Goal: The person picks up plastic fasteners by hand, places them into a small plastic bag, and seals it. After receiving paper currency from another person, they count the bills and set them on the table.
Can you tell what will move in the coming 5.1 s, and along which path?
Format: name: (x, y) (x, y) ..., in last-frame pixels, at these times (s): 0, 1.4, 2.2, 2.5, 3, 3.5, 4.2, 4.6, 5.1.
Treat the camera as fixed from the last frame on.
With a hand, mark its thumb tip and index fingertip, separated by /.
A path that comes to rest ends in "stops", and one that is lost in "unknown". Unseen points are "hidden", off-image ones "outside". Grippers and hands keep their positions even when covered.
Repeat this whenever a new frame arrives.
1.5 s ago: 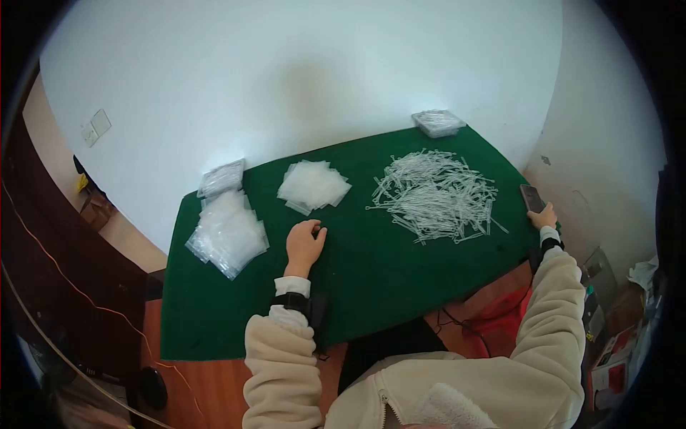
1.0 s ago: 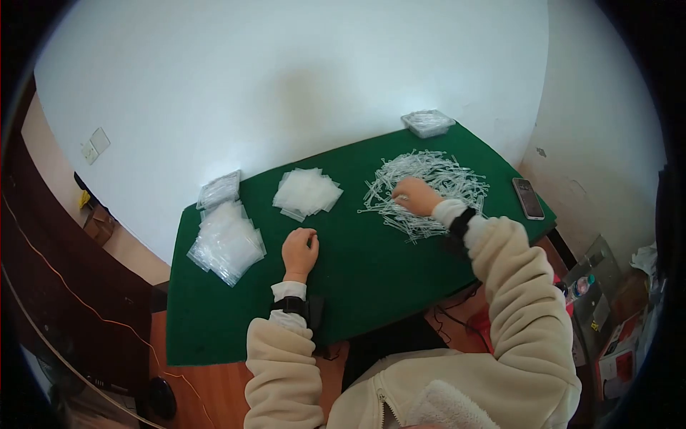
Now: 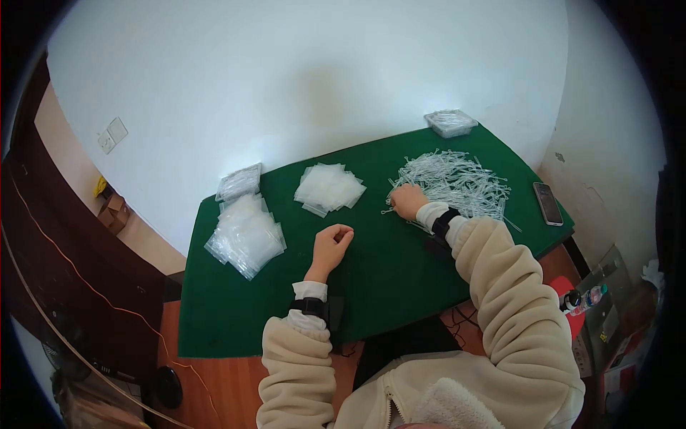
bunch of clear plastic fasteners: (388, 210) (364, 226) (327, 220) (337, 220) (341, 220) (348, 222) (364, 229) stops
left hand: (351, 233)/(349, 232) (362, 226)/(374, 230) (331, 222)/(340, 220) (340, 223)/(350, 222) (343, 224)/(352, 220) (350, 226)/(358, 224) (365, 232)/(376, 234) stops
right hand: (397, 205)/(397, 206) (365, 225)/(364, 220) (400, 208)/(399, 203) (396, 207)/(395, 205) (394, 210)/(395, 210) (371, 220)/(366, 214) (370, 221)/(368, 218) stops

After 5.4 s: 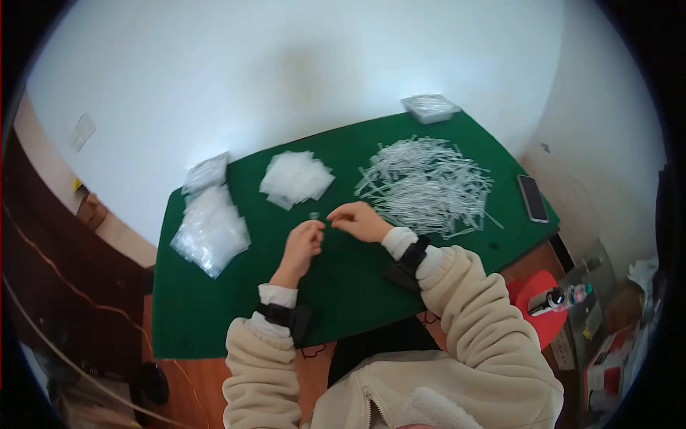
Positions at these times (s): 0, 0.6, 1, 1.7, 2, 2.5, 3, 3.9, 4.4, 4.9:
left hand: (315, 225)/(322, 228) (317, 224)/(326, 228) (320, 227)/(327, 230) (323, 231)/(330, 233) stops
right hand: (340, 220)/(334, 214) (420, 228)/(407, 223) (431, 187)/(421, 183) (453, 192)/(442, 193) (503, 211)/(503, 214) (455, 202)/(445, 204) (438, 228)/(429, 233) (387, 205)/(382, 201) (372, 203)/(371, 201) (346, 210)/(342, 205)

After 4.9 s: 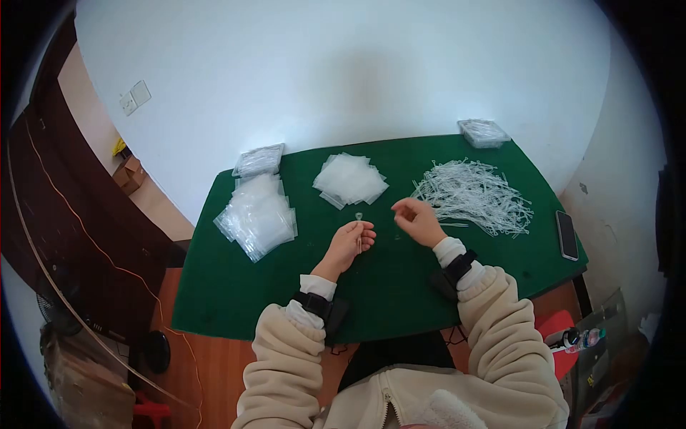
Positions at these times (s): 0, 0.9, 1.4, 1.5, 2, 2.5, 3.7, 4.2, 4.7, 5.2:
bunch of clear plastic fasteners: (359, 225) (381, 235) (381, 228) (381, 228) (339, 211) (351, 215) (376, 231) (381, 233) (382, 231) (378, 224)
left hand: (361, 222)/(371, 226) (382, 235)/(392, 242) (382, 232)/(391, 237) (382, 233)/(391, 236) (343, 214)/(351, 213) (354, 219)/(364, 219) (379, 230)/(390, 235) (383, 233)/(394, 239) (383, 233)/(393, 237) (379, 232)/(389, 237)
right hand: (399, 218)/(396, 213) (388, 230)/(386, 224) (388, 225)/(384, 218) (388, 225)/(384, 218) (438, 204)/(437, 201) (427, 219)/(425, 220) (394, 220)/(393, 219) (391, 222)/(389, 221) (391, 224)/(388, 222) (395, 221)/(392, 218)

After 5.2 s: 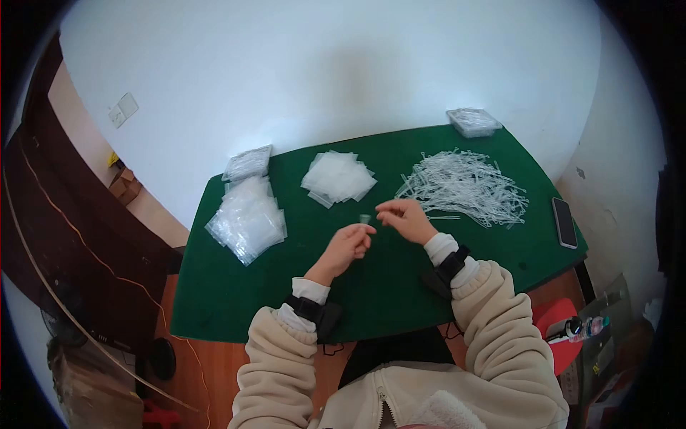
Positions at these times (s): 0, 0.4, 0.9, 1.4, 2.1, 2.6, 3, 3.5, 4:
bunch of clear plastic fasteners: (364, 222) (357, 219) (347, 215) (347, 215) (343, 207) (344, 207) (346, 207) (364, 216) (368, 220)
right hand: (382, 218)/(379, 215) (433, 210)/(429, 201) (434, 203)/(432, 203) (433, 192)/(431, 192) (366, 229)/(361, 229) (365, 229)/(355, 224) (363, 231)/(357, 230) (368, 223)/(368, 222) (372, 223)/(372, 223)

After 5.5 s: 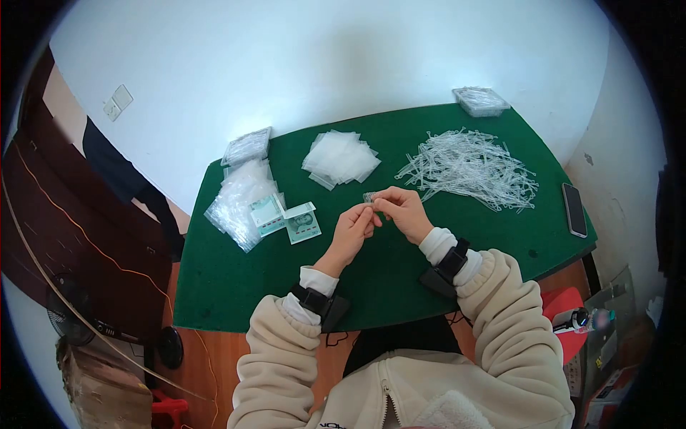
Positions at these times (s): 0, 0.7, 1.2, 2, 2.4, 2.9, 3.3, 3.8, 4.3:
bunch of clear plastic fasteners: (369, 202) (365, 198) (344, 197) (358, 208) (371, 214) (373, 214) (373, 212) stops
left hand: (370, 208)/(377, 219) (365, 206)/(375, 210) (347, 200)/(357, 204) (361, 206)/(371, 211) (374, 214)/(383, 220) stops
right hand: (377, 202)/(374, 200) (390, 188)/(388, 184) (437, 186)/(435, 187) (383, 220)/(386, 219) (385, 213)/(386, 206) (386, 201)/(378, 190) (383, 204)/(380, 198) stops

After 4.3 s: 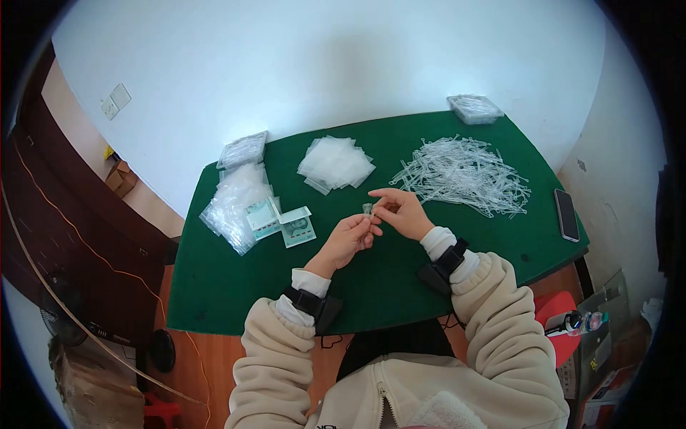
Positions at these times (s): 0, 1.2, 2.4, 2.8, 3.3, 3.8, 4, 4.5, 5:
bunch of clear plastic fasteners: (368, 212) (353, 205) (358, 209) (368, 214) (371, 215) (369, 211) stops
left hand: (369, 219)/(378, 222) (355, 211)/(363, 215) (360, 214)/(369, 218) (369, 221)/(379, 225) (371, 226)/(378, 227) (370, 221)/(381, 225) stops
right hand: (378, 211)/(373, 203) (420, 196)/(418, 192) (376, 220)/(371, 219) (382, 208)/(379, 204) (378, 212)/(376, 208) (380, 208)/(378, 205) stops

